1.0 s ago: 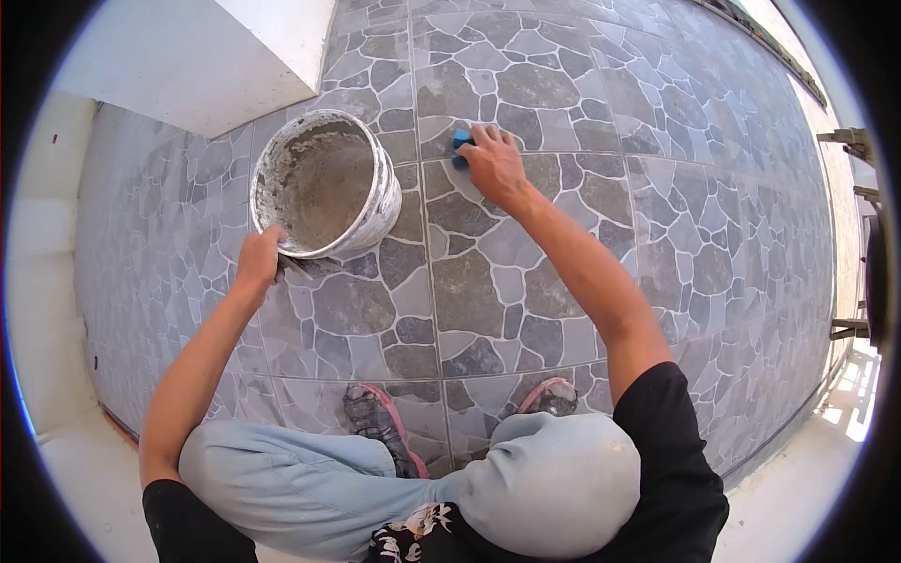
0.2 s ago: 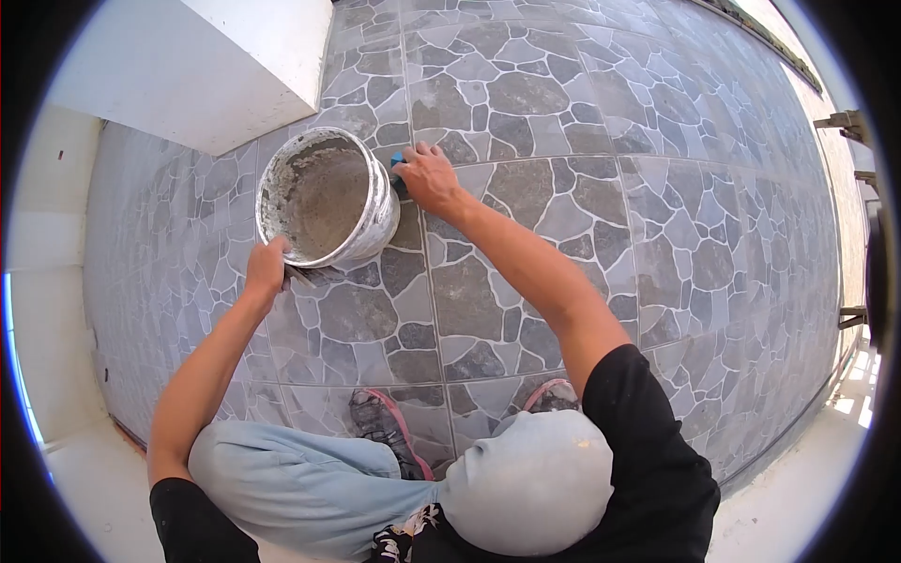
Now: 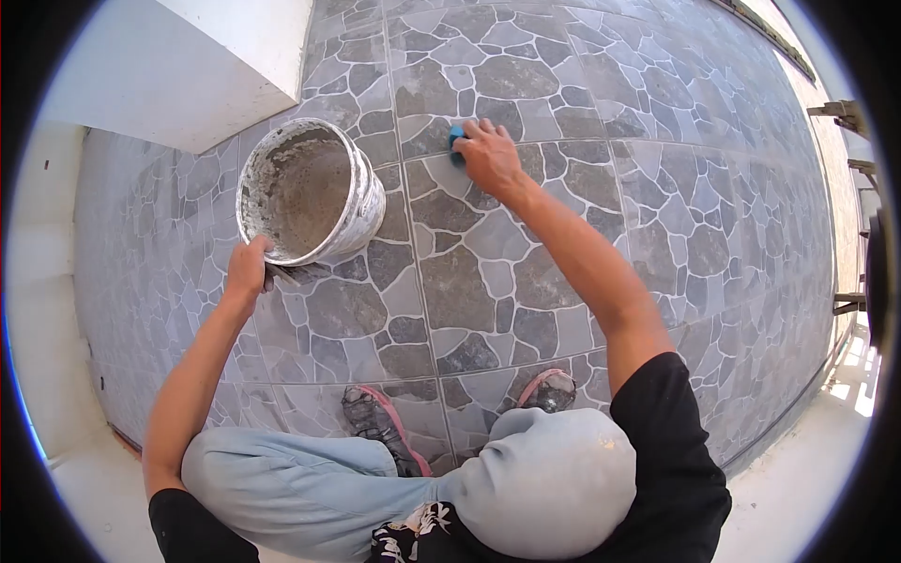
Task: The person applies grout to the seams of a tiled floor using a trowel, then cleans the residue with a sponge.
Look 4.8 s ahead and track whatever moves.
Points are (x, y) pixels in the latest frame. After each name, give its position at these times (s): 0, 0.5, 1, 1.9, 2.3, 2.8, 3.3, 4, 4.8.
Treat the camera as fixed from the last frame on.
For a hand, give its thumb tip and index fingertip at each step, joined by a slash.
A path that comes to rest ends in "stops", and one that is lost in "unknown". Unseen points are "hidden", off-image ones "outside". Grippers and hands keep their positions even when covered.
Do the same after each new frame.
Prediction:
blue sponge: (458, 142) (406, 152) (627, 137) (398, 160) (451, 147) (624, 139) (640, 319) (641, 346) (630, 266)
left hand: (267, 239)/(274, 261) (266, 237)/(271, 259) (263, 239)/(270, 258) (267, 238)/(271, 257) (263, 240)/(269, 260) (259, 242)/(265, 254) stops
right hand: (468, 153)/(463, 153) (422, 154)/(412, 145) (627, 138)/(626, 126) (412, 166)/(410, 160) (456, 153)/(451, 152) (629, 139)/(623, 135) (647, 328)/(646, 307) (647, 354)/(644, 336) (636, 267)/(634, 254)

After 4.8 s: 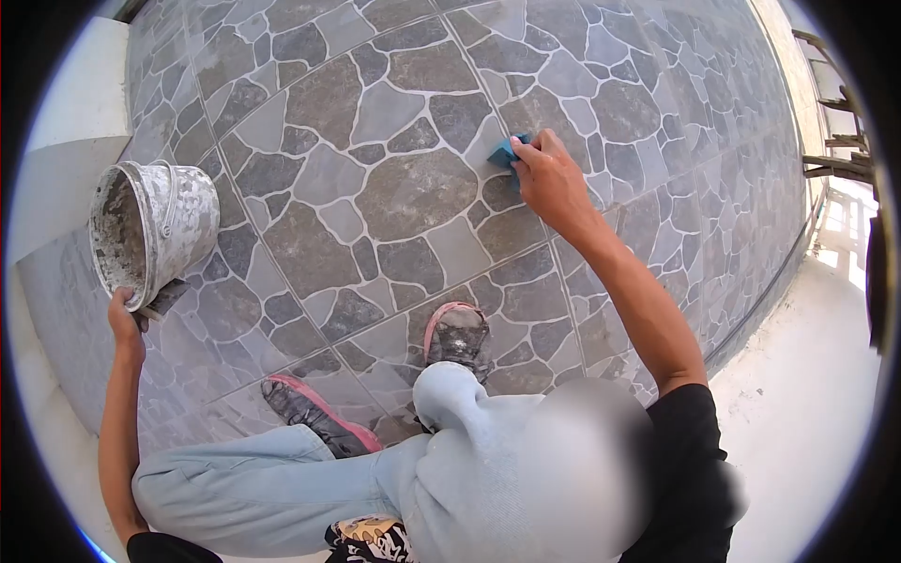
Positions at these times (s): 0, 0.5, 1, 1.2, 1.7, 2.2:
blue sponge: (507, 152) (446, 53) (533, 200) (431, 14) (474, 144) (503, 100)
right hand: (515, 152)/(508, 136) (459, 61)/(461, 54) (545, 212)/(537, 192) (443, 20)/(441, 12) (470, 174)/(468, 144) (498, 124)/(506, 96)

